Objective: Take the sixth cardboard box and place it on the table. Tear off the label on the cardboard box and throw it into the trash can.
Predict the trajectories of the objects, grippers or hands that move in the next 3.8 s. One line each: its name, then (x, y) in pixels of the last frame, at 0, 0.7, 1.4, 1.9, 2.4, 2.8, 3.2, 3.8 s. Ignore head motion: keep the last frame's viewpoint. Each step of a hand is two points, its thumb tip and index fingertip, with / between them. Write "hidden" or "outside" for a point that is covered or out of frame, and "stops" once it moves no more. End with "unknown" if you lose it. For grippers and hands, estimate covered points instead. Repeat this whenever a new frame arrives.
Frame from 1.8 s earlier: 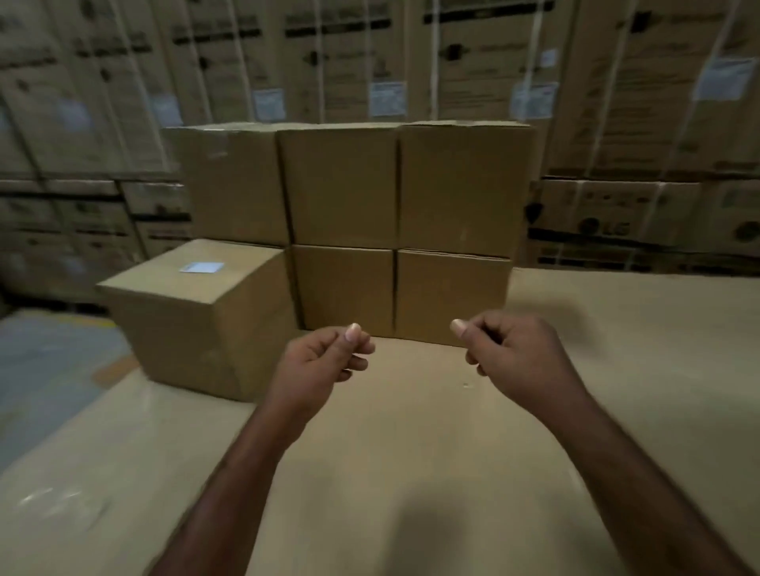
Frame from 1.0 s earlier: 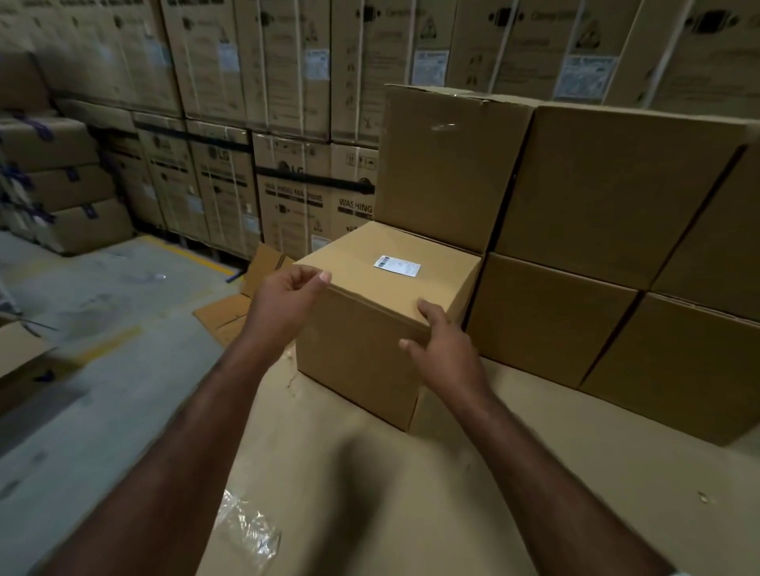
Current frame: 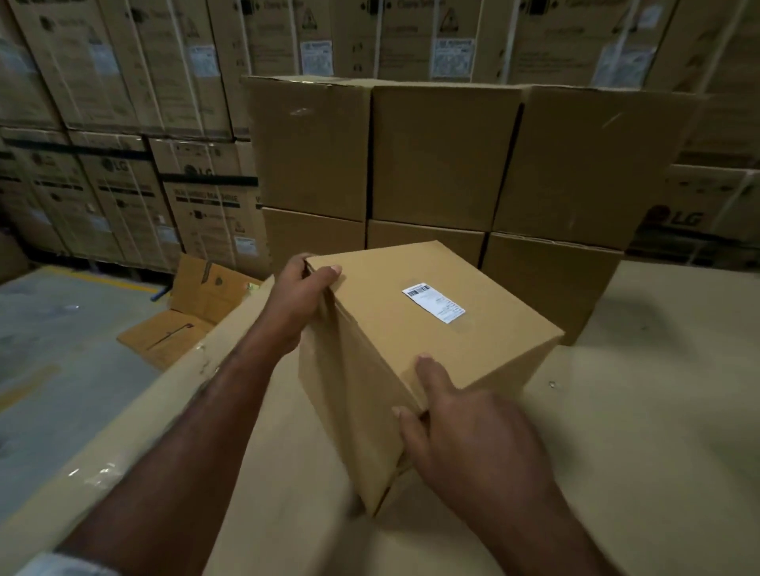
plain cardboard box: (422, 362) (609, 543) outside stops
left hand: (339, 264)/(329, 262) (508, 347)/(514, 341) (542, 385)/(566, 380) (554, 395)/(577, 389) (551, 400)/(573, 396) (552, 400)/(573, 399) (551, 396)/(575, 394) (549, 391)/(572, 382)
right hand: (393, 399)/(411, 348) (707, 444)/(676, 421) (665, 439)/(613, 413) (656, 427)/(616, 418) (644, 428)/(620, 436) (646, 427)/(612, 419) (658, 438)/(601, 415) (637, 420)/(615, 426)

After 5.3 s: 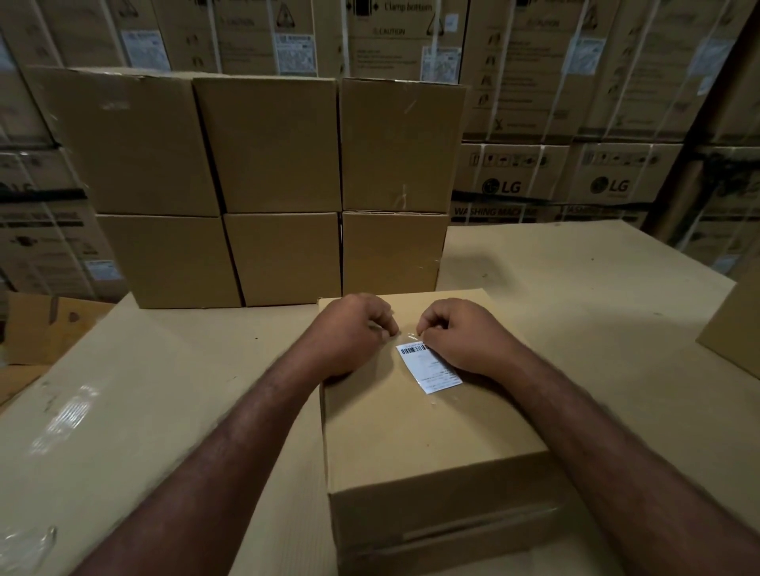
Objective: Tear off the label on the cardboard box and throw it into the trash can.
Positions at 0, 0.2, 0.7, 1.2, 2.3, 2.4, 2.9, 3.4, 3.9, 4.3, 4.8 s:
white barcode label: (429, 367) (429, 367) (428, 365) (419, 364) (397, 257) (392, 238) (392, 257) (402, 267) (403, 273) (391, 275) (399, 273)
left hand: (383, 332)/(396, 332) (381, 330)/(397, 331) (379, 329)/(397, 333) (399, 340)/(388, 331) (369, 258)/(377, 270) (365, 241)/(374, 256) (369, 257)/(373, 269) (385, 259)/(383, 278) (384, 265)/(380, 280) (374, 266)/(371, 280) (380, 263)/(378, 277)
right hand: (429, 330)/(420, 337) (428, 331)/(415, 325) (425, 328)/(423, 330) (416, 314)/(423, 328) (463, 331)/(458, 333) (442, 371)/(446, 365) (397, 334)/(421, 333) (396, 385)/(406, 349) (401, 387)/(416, 359) (381, 390)/(395, 354) (368, 347)/(376, 316)

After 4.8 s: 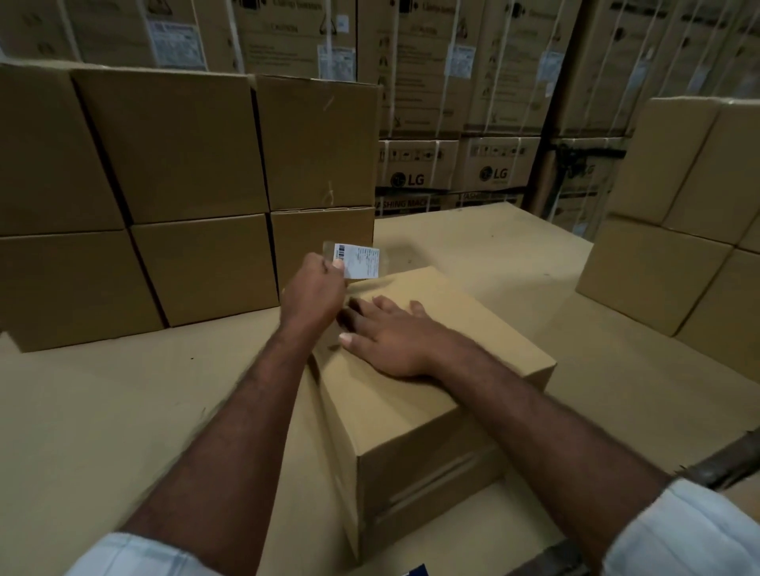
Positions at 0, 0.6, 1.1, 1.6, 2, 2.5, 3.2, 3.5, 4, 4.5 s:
plain cardboard box: (425, 404) (425, 404) (454, 394) (642, 326) (707, 344) (728, 350) (731, 352) (706, 334) stops
white barcode label: (356, 261) (335, 258) (383, 276) (627, 252) (690, 306) (709, 333) (715, 357) outside outside outside
left hand: (333, 255)/(331, 269) (312, 265)/(320, 271) (364, 291)/(369, 288) (600, 257)/(606, 258) (662, 302)/(680, 296) (692, 325)/(701, 315) (695, 344)/(687, 347) outside outside outside
right hand: (341, 333)/(339, 305) (437, 347)/(447, 325) (489, 313)/(521, 326) outside outside outside outside outside outside outside

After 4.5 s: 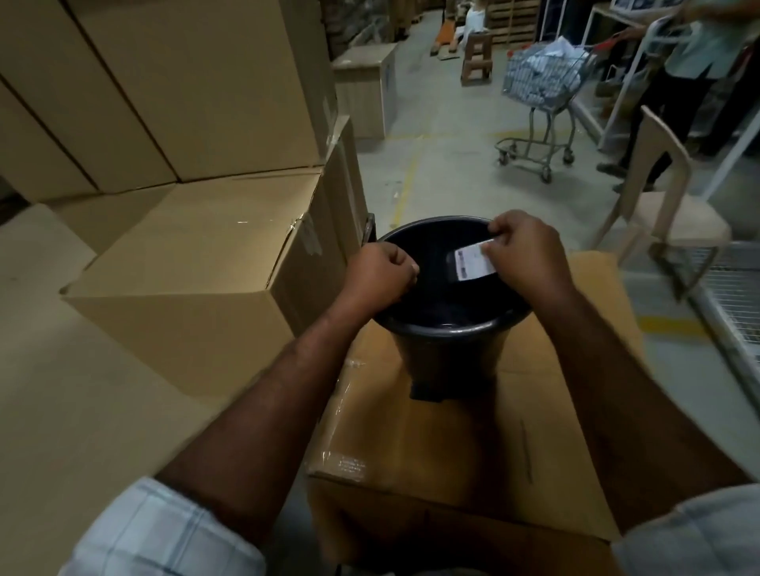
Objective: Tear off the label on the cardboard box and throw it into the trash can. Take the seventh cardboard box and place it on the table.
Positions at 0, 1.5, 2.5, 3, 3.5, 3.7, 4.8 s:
right hand: (489, 243)/(487, 232) outside unknown

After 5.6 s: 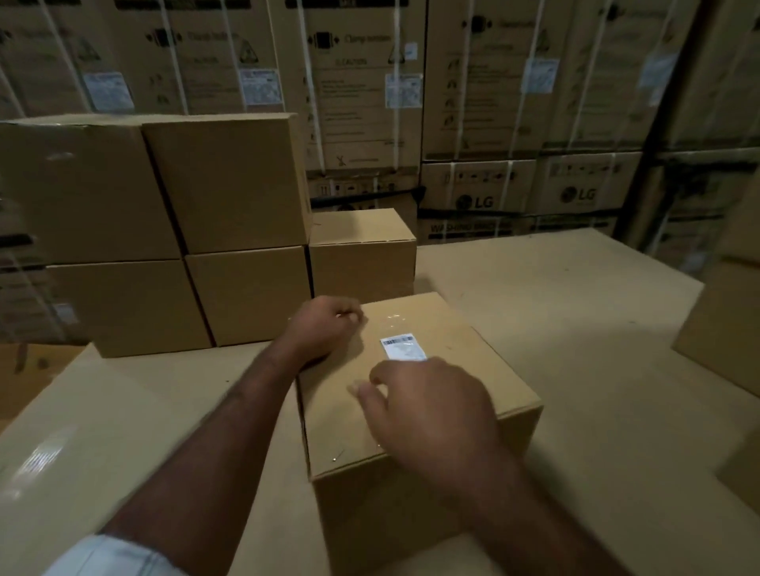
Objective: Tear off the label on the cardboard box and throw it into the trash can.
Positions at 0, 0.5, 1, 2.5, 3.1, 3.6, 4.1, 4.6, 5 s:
stapled cardboard box: (410, 428) (425, 465) stops
white barcode label with long clear tape: (404, 349) (404, 349) (404, 349) (424, 387) (429, 383) (425, 381) (378, 285) (366, 288) (342, 279)
left hand: (351, 319)/(362, 321) (376, 337)/(397, 337) (396, 345)/(407, 347) (422, 332)/(419, 334) (437, 355)/(422, 360) (423, 367)/(417, 372) (378, 280)/(382, 292) (361, 276)/(370, 286) (341, 269)/(351, 276)
right hand: (352, 382)/(382, 382) (446, 335)/(423, 329) (442, 345)/(421, 343) (426, 365)/(438, 322) (429, 364)/(439, 327) (457, 334)/(445, 330) (420, 431)/(414, 372) (400, 344)/(431, 343) (412, 407)/(448, 404)

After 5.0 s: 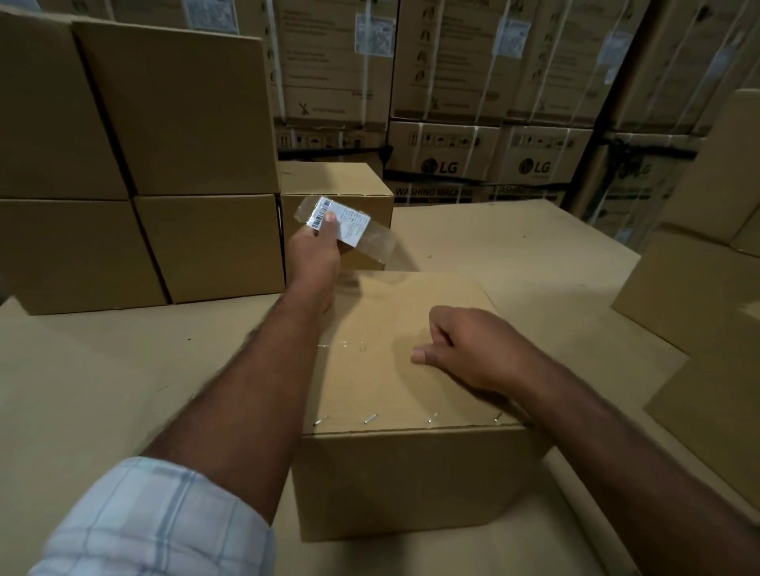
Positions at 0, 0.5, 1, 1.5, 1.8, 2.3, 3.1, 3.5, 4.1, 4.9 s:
stapled cardboard box: (416, 406) (416, 406) (416, 406) (416, 406) (416, 406) (410, 399) (693, 279) outside outside outside
white barcode label with long clear tape: (338, 221) (344, 224) (343, 224) (347, 226) (345, 226) (351, 265) (691, 150) outside outside outside
left hand: (328, 215)/(339, 224) (332, 216)/(337, 221) (332, 215)/(339, 221) (335, 215)/(342, 223) (333, 217)/(340, 222) (348, 252)/(345, 265) (691, 122)/(683, 140) outside outside outside
right hand: (411, 351)/(447, 347) (389, 287)/(414, 286) (401, 364)/(406, 326) (378, 322)/(387, 293) (407, 305)/(431, 285) (465, 304)/(501, 316) outside unknown

